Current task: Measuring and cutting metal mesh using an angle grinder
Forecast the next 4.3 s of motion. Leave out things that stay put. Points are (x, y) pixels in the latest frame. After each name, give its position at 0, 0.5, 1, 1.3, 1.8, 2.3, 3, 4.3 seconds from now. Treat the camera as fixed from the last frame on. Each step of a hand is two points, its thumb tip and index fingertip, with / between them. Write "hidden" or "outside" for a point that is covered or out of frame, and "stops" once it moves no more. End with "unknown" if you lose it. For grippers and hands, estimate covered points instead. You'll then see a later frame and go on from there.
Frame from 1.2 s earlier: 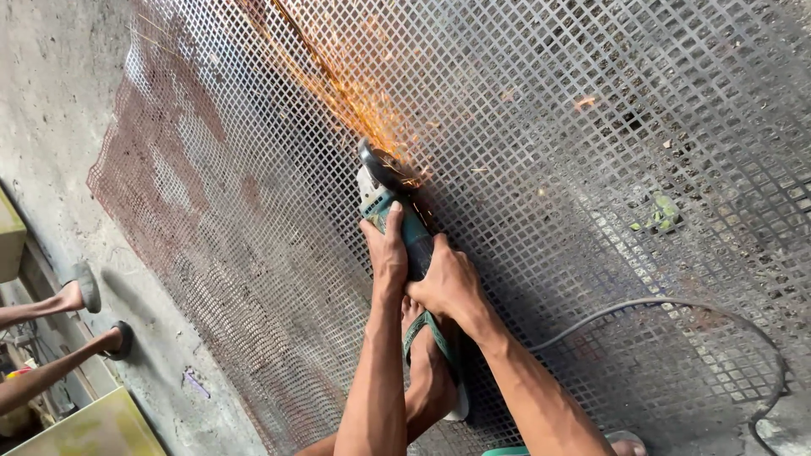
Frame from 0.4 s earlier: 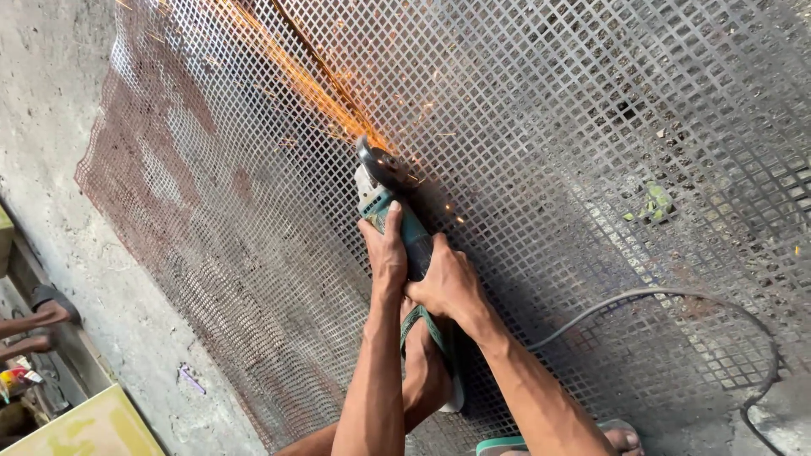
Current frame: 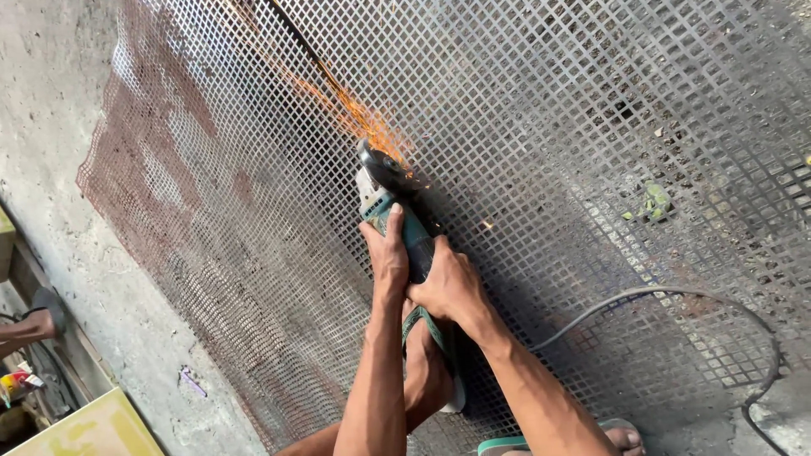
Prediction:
teal angle grinder: (393, 208) (396, 209) (398, 213) (397, 216) (398, 217) (400, 223) stops
left hand: (402, 203)/(387, 219) (404, 205)/(390, 221) (408, 208)/(392, 224) (407, 211)/(373, 223) (406, 215)/(390, 229) (408, 220)/(392, 234) stops
right hand: (418, 283)/(433, 261) (418, 286)/(434, 262) (425, 289)/(438, 264) (425, 292)/(436, 268) (424, 294)/(435, 267) (426, 300)/(439, 272) (425, 300)/(439, 274) (437, 302)/(446, 274)

